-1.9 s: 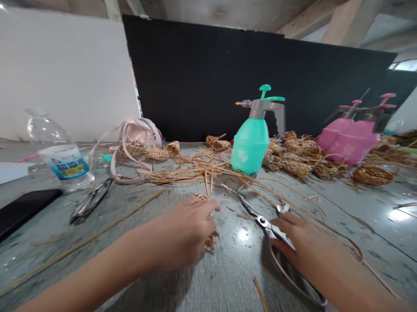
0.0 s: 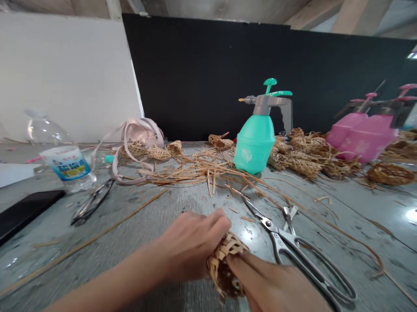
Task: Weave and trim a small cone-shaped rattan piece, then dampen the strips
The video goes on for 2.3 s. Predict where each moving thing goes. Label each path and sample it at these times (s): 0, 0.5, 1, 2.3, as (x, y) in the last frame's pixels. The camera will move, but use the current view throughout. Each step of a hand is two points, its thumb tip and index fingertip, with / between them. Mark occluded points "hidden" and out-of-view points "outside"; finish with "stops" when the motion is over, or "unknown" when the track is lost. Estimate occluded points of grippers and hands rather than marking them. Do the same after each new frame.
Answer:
small woven rattan cone: (228, 265) (240, 282) (240, 270) (227, 263)
left hand: (216, 258)/(222, 238) (229, 258)/(237, 252) (226, 242)/(238, 239) (210, 263)/(230, 260)

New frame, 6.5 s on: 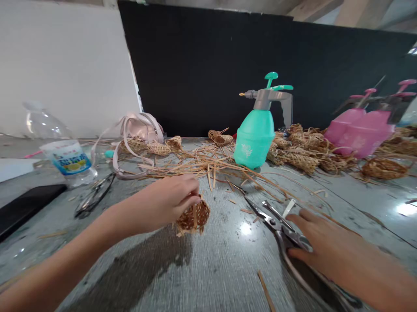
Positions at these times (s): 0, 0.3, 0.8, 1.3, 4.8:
small woven rattan cone: (193, 215) (191, 215) (188, 208) (231, 265) (239, 230)
slim metal tweezers: (284, 224) (277, 214) stops
left hand: (200, 197)/(190, 208) (200, 197)/(189, 208) (198, 191)/(188, 202) (228, 222)/(236, 222) (235, 228)/(236, 201)
right hand: (293, 241)/(287, 231) (216, 217)/(218, 235) (242, 202)/(241, 205) (222, 252)/(212, 218) unknown

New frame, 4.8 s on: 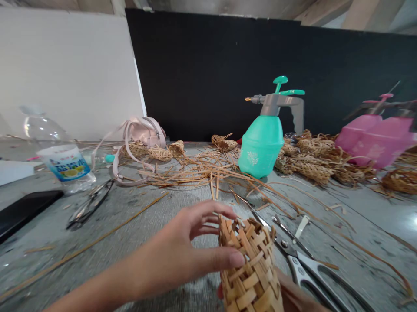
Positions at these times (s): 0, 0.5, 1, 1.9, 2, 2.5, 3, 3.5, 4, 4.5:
small woven rattan cone: (250, 267) (227, 238) (229, 249) (228, 255) stops
large silver scissors: (295, 257) (288, 247) (290, 247) (291, 243) (291, 242) (289, 242) (286, 244) (286, 241) stops
left hand: (245, 265)/(244, 224) (223, 252)/(234, 281) (232, 282)/(243, 225) (226, 289)/(230, 224) (226, 287)/(229, 224) (228, 290)/(232, 228) (229, 291)/(231, 231) (229, 293)/(232, 230) (228, 287)/(233, 228) (229, 289)/(232, 229)

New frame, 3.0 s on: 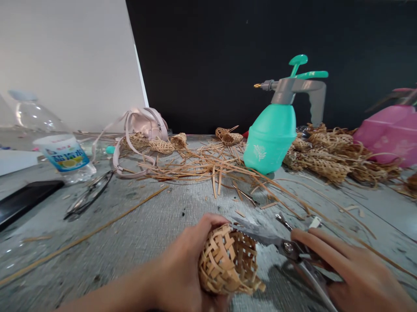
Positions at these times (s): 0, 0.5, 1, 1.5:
right hand: (335, 273)/(293, 235) (342, 265)/(299, 234) (347, 260)/(303, 233) (342, 260)/(301, 234)

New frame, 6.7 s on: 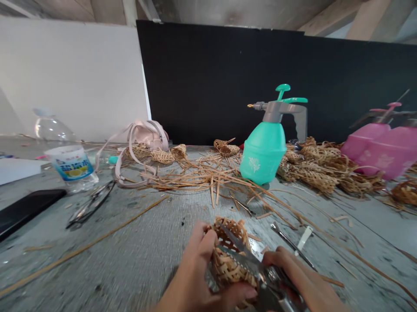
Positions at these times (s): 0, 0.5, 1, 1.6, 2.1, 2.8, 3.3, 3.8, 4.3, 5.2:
small woven rattan cone: (231, 256) (237, 258) (223, 248) (239, 270) (229, 259) (218, 247) (219, 250) (220, 250) (227, 246) (222, 241)
large silver scissors: hidden hidden hidden (289, 264) (299, 257) (290, 256) (287, 257) (287, 256) (282, 259) hidden
left hand: (246, 287)/(233, 250) (249, 293)/(232, 244) (222, 270)/(217, 223) (230, 294)/(233, 234) unknown

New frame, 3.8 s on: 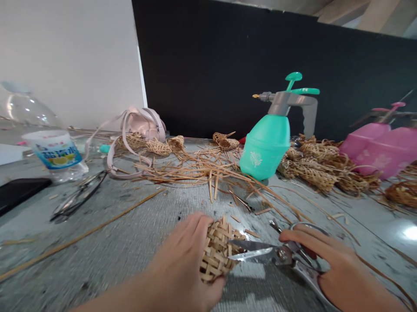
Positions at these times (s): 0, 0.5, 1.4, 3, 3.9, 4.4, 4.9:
small woven rattan cone: (219, 250) (228, 246) (222, 241) (227, 249) (218, 248) (211, 238) (211, 238)
large silver scissors: (287, 256) (283, 259) hidden (292, 241) (286, 219) (275, 240) (266, 248)
left hand: (217, 275)/(218, 233) (221, 253)/(232, 244) (215, 273)/(231, 266) (209, 249)/(224, 259) (211, 270)/(219, 240) (211, 252)/(203, 215) (213, 245)/(206, 238)
right hand: (313, 258)/(281, 240) (301, 258)/(274, 227) unknown

